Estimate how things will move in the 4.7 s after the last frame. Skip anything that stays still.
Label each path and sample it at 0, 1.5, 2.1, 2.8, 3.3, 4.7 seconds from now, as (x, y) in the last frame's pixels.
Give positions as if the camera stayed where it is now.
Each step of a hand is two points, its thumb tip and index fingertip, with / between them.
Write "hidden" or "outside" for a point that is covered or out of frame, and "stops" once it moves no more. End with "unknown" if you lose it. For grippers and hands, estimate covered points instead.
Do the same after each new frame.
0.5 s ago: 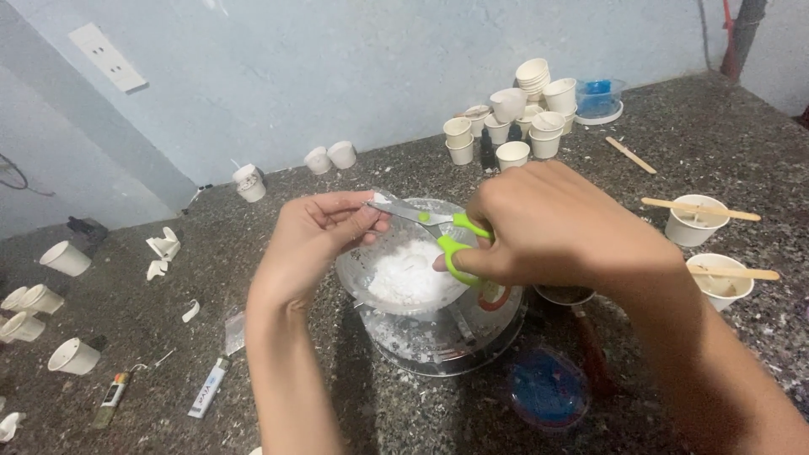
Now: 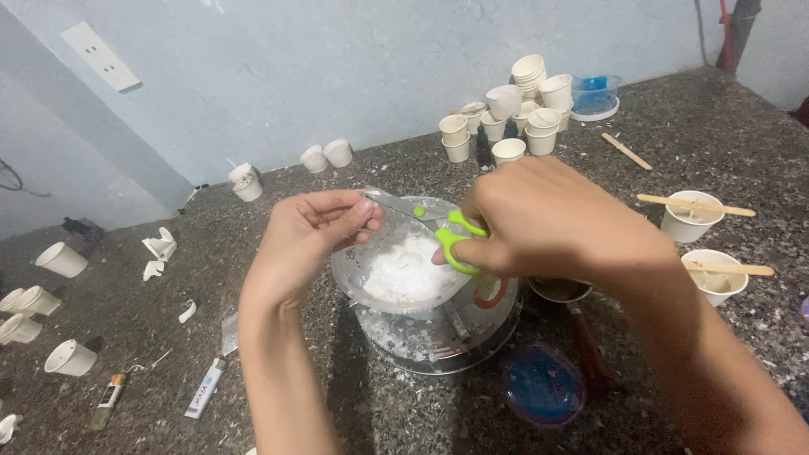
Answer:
small white wax piece: (370, 195) (366, 197) (368, 198) (363, 195) (365, 195) (322, 221)
left hand: (370, 211)/(375, 200) (364, 216)/(371, 194) (365, 208)/(371, 193) (364, 216)/(369, 193) (362, 212)/(368, 193) (319, 228)/(335, 236)
right hand: (453, 255)/(513, 245) (425, 264)/(485, 251) (451, 245)/(503, 244) (450, 254)/(495, 255) (448, 254)/(499, 248) (468, 239)/(506, 223)

